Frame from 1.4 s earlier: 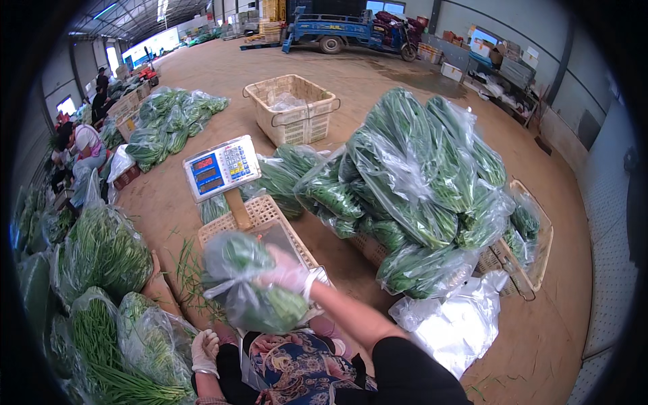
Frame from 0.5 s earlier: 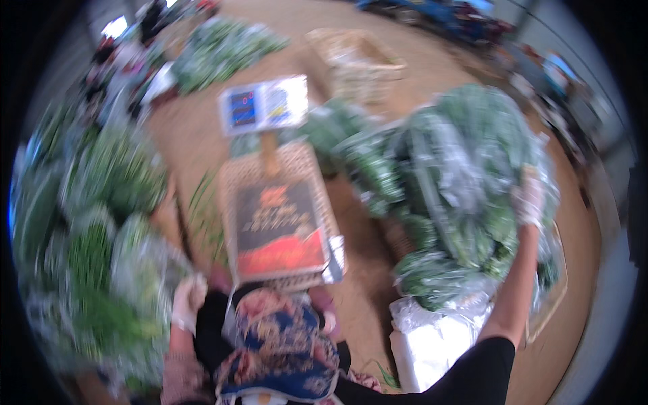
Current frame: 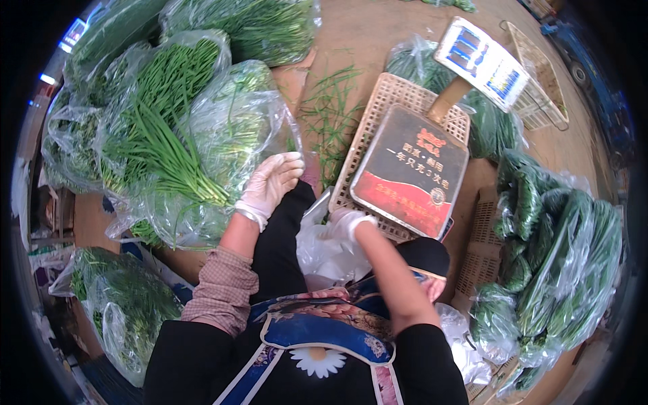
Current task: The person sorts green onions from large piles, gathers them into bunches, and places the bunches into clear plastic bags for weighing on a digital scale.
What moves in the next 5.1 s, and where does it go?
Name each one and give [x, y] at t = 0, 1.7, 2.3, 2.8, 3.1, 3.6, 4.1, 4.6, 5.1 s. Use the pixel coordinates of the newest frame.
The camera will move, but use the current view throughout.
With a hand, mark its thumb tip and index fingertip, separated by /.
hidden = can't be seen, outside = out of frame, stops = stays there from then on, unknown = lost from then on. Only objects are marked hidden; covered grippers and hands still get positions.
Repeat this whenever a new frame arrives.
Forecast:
clear plastic packing bag: [329, 248] [219, 227] [220, 233] [241, 235] [257, 233] [307, 207] [380, 166] [425, 183] [389, 163]
left hand: [277, 157]/[296, 156] [211, 259]/[204, 248] [172, 257]/[159, 253] [277, 229]/[280, 229] [295, 220]/[287, 214] [262, 240]/[265, 231] [275, 154]/[243, 114] [346, 91]/[361, 80] [289, 180]/[265, 149]
right hand: [323, 235]/[333, 227] [304, 211]/[300, 238] [304, 213]/[307, 222] [310, 220]/[301, 215] [303, 222]/[301, 220] [354, 197]/[345, 192] [494, 180]/[487, 179] [513, 235]/[532, 213] [415, 221]/[435, 186]

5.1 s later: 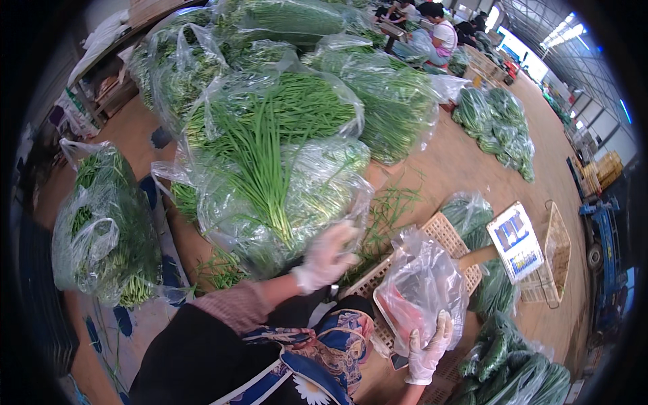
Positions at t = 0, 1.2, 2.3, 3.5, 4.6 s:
clear plastic packing bag: [423, 287] [442, 288] [391, 264] [414, 292] [414, 292]
large open bag of green onions: [278, 113] [278, 113] [267, 122] [288, 137] [275, 155]
bunch of green onions: [261, 172] [383, 209] [380, 245] hidden [414, 283]
left hand: [353, 259]/[355, 228] [392, 248]/[394, 235] [195, 158]/[176, 153] [264, 252]/[265, 255] [232, 153]/[232, 140]
right hand: [418, 333]/[444, 315] [388, 281]/[410, 250] [397, 242]/[408, 218] [378, 145]/[378, 149] [247, 263]/[248, 249]

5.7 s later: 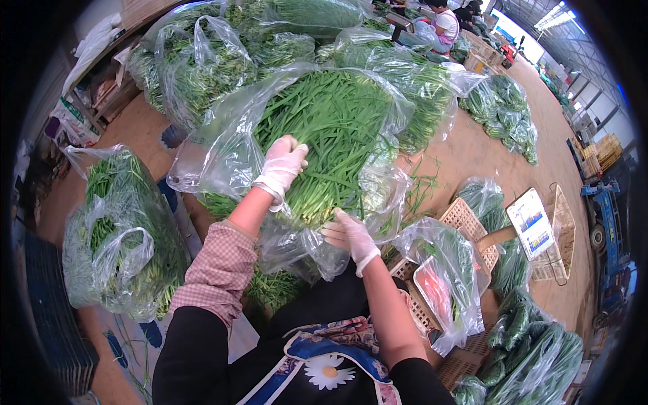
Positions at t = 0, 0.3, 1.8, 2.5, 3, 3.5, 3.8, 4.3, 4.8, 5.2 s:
bunch of green onions: hidden [326, 173] [415, 170] [320, 212] [315, 219] [307, 216] [300, 215] [282, 200] [287, 204] [292, 207]
left hand: [303, 145]/[297, 149] [266, 142]/[252, 130] [326, 185]/[333, 205] [335, 260]/[348, 252] [332, 277]/[335, 259] [313, 255]/[324, 258] [305, 255]/[312, 258] [285, 239]/[293, 242] [285, 244]/[298, 245] [284, 235]/[299, 238]
right hand: [338, 210]/[334, 215] [303, 199]/[344, 201] [417, 208]/[418, 198] [356, 271]/[372, 239] [327, 263]/[335, 258] [324, 312]/[324, 316] [320, 264]/[320, 234] [292, 343]/[295, 342] [286, 271]/[290, 280] [288, 306]/[294, 309]

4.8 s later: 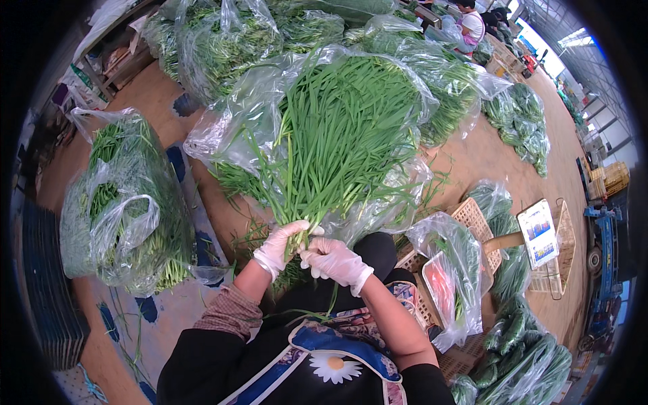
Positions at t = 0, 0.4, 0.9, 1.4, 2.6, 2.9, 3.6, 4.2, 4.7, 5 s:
bunch of green onions: [309, 182] [313, 186] [314, 188] [316, 188] [324, 184] [325, 190] [323, 186] [324, 183] [329, 183] [328, 180]
left hand: [302, 223]/[315, 226] [303, 214]/[317, 219] [308, 216]/[322, 217] [319, 224]/[325, 218] [334, 244]/[332, 231] [324, 232]/[333, 233] [314, 224]/[325, 226] [318, 219]/[332, 227] [330, 220]/[334, 223] [324, 214]/[334, 220]
right hand: [303, 253]/[306, 262] [303, 290]/[308, 293] [301, 297]/[304, 296] [317, 261]/[323, 258] [319, 220]/[333, 225] [336, 222]/[340, 226] [324, 239]/[329, 247] [352, 230]/[352, 236] [342, 237]/[340, 250] [330, 263]/[334, 249]

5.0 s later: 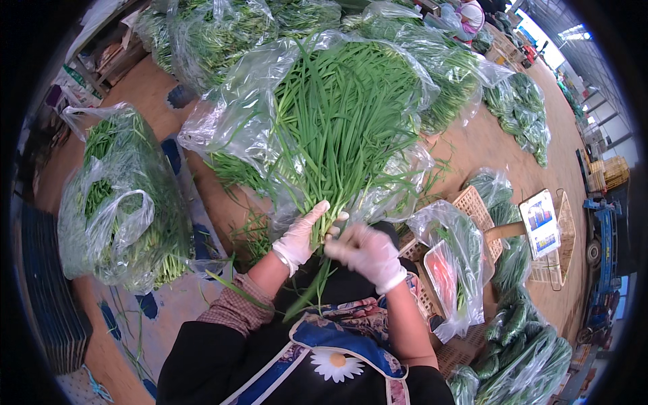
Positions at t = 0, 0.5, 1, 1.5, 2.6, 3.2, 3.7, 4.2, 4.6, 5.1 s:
clear plastic packing bag: [451, 262] [451, 262] [451, 262] [451, 262] [451, 262] [485, 271] [459, 258] [464, 264] stops
large open bag of green onions: [325, 109] [325, 109] [325, 109] [325, 109] [325, 109] [325, 109] [325, 109] [332, 122] [325, 126] [339, 116]
bunch of green onions: [329, 167] [329, 170] [330, 166] [335, 167] [406, 200] [443, 216] [469, 254] [465, 269] stops
left hand: [325, 203]/[335, 209] [324, 217]/[334, 216] [341, 220]/[344, 209] [336, 217]/[337, 206] [417, 231]/[423, 222] [465, 194]/[465, 192] [422, 234]/[430, 209] [297, 196]/[298, 178] [296, 206]/[295, 192] [357, 219]/[353, 195]
right hand: [332, 254]/[336, 239] [336, 226]/[335, 221] [320, 314]/[311, 303] [313, 260]/[318, 262] [422, 257]/[442, 227] [462, 265]/[467, 247] [455, 284]/[459, 278] [365, 213]/[364, 200] [367, 203]/[379, 199] [360, 195]/[369, 198]

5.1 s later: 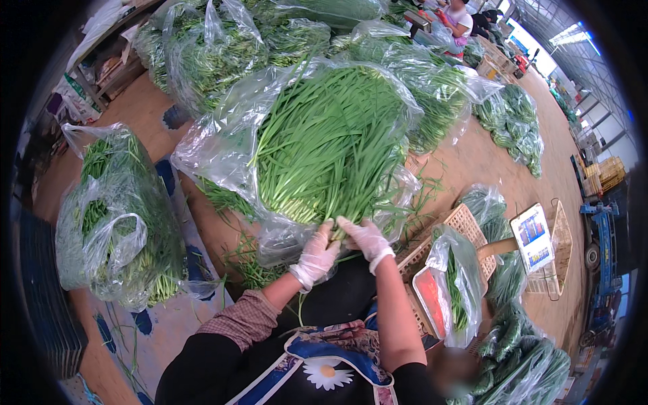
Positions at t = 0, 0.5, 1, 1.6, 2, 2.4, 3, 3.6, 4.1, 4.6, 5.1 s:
bunch of green onions: [349, 187] [371, 203] [378, 188] [414, 197] [392, 193] [391, 193] [494, 183] [311, 179] [317, 208] stops
left hand: [344, 244]/[341, 220] [260, 284]/[264, 277] [353, 219]/[351, 216] [341, 202]/[339, 206] [344, 202]/[341, 205] [374, 210]/[371, 227] [341, 187]/[346, 202] [322, 229]/[334, 228] [326, 255]/[343, 248] [312, 250]/[339, 243] [313, 248]/[333, 244]
right hand: [348, 221]/[357, 223] [377, 223]/[373, 219] [357, 234]/[395, 218] [420, 229]/[408, 224] [385, 220]/[378, 219] [375, 222]/[370, 223] [466, 230]/[468, 211] [350, 285]/[356, 260] [354, 249]/[352, 223] [345, 242]/[350, 230] [335, 242]/[345, 236]

